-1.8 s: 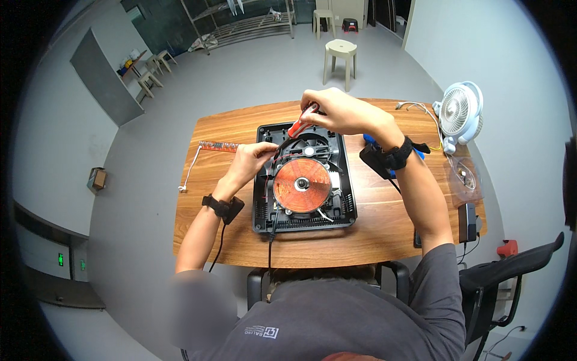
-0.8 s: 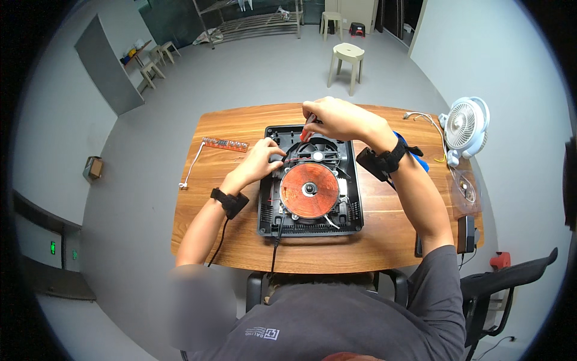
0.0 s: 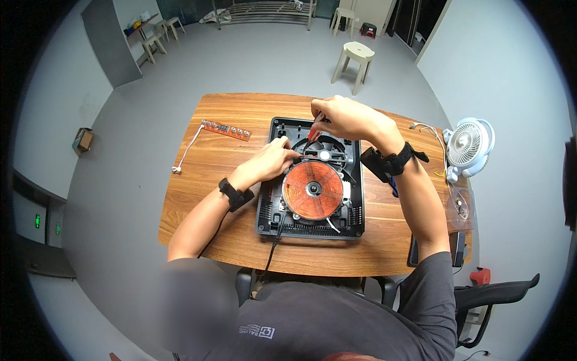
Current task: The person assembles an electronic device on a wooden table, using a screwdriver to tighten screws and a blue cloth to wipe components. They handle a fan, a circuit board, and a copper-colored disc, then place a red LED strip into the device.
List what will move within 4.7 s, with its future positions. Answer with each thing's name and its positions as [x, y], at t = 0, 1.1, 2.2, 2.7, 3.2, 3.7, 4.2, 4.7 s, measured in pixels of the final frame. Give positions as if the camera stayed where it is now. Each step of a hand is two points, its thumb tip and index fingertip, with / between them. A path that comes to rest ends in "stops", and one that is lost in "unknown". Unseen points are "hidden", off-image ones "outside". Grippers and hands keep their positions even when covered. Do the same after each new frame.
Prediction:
red and black screwdriver: [315, 133] [306, 136] hidden [298, 127] [296, 129] [295, 129] [293, 127] [290, 128]
left hand: [290, 164]/[298, 155] [296, 148]/[296, 139] [307, 135]/[300, 124] [308, 134]/[303, 126] [307, 138]/[297, 128] [306, 137]/[300, 128] [304, 134]/[299, 125] [304, 133]/[299, 118]
right hand: [318, 124]/[322, 116] [292, 121]/[309, 119] [298, 116]/[307, 111] [293, 114]/[306, 114] [287, 115]/[305, 116] [294, 118]/[305, 116] [298, 122]/[301, 114] [293, 120]/[300, 111]

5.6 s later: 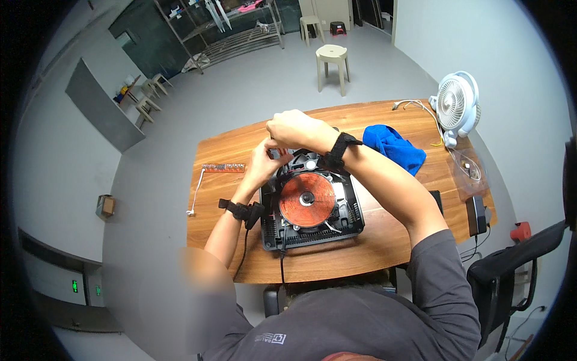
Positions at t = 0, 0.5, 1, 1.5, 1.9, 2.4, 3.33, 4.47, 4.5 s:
red and black screwdriver: [281, 151] [276, 152] [272, 153] [274, 153] [274, 152] [264, 145] [377, 177] [376, 188] [375, 187]
left hand: [289, 157]/[284, 150] [286, 157]/[282, 148] [287, 154]/[280, 147] [288, 157]/[281, 150] [289, 155]/[283, 149] [281, 144]/[275, 143] [297, 167]/[303, 153] [232, 170]/[231, 166] [231, 168]/[230, 166]
right hand: [268, 145]/[280, 137] [270, 143]/[277, 134] [273, 146]/[278, 137] [273, 143]/[280, 139] [273, 143]/[284, 136] [264, 135]/[273, 127] [374, 186]/[381, 173] [372, 197]/[384, 187] [371, 197]/[384, 187]

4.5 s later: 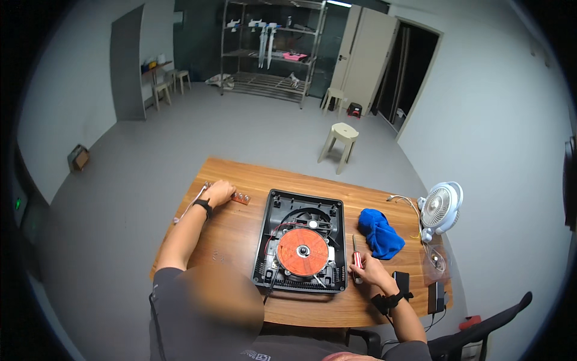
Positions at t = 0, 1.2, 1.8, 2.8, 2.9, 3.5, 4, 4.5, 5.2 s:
red LED circuit strip with white cable: [232, 194] [323, 196] [316, 205] [304, 204] stops
left hand: [230, 197]/[230, 194] [313, 203]/[317, 196] [311, 210]/[313, 203] [273, 206]/[277, 195] stops
right hand: [351, 267]/[362, 262] [337, 212]/[338, 194] [332, 215]/[330, 206] stops

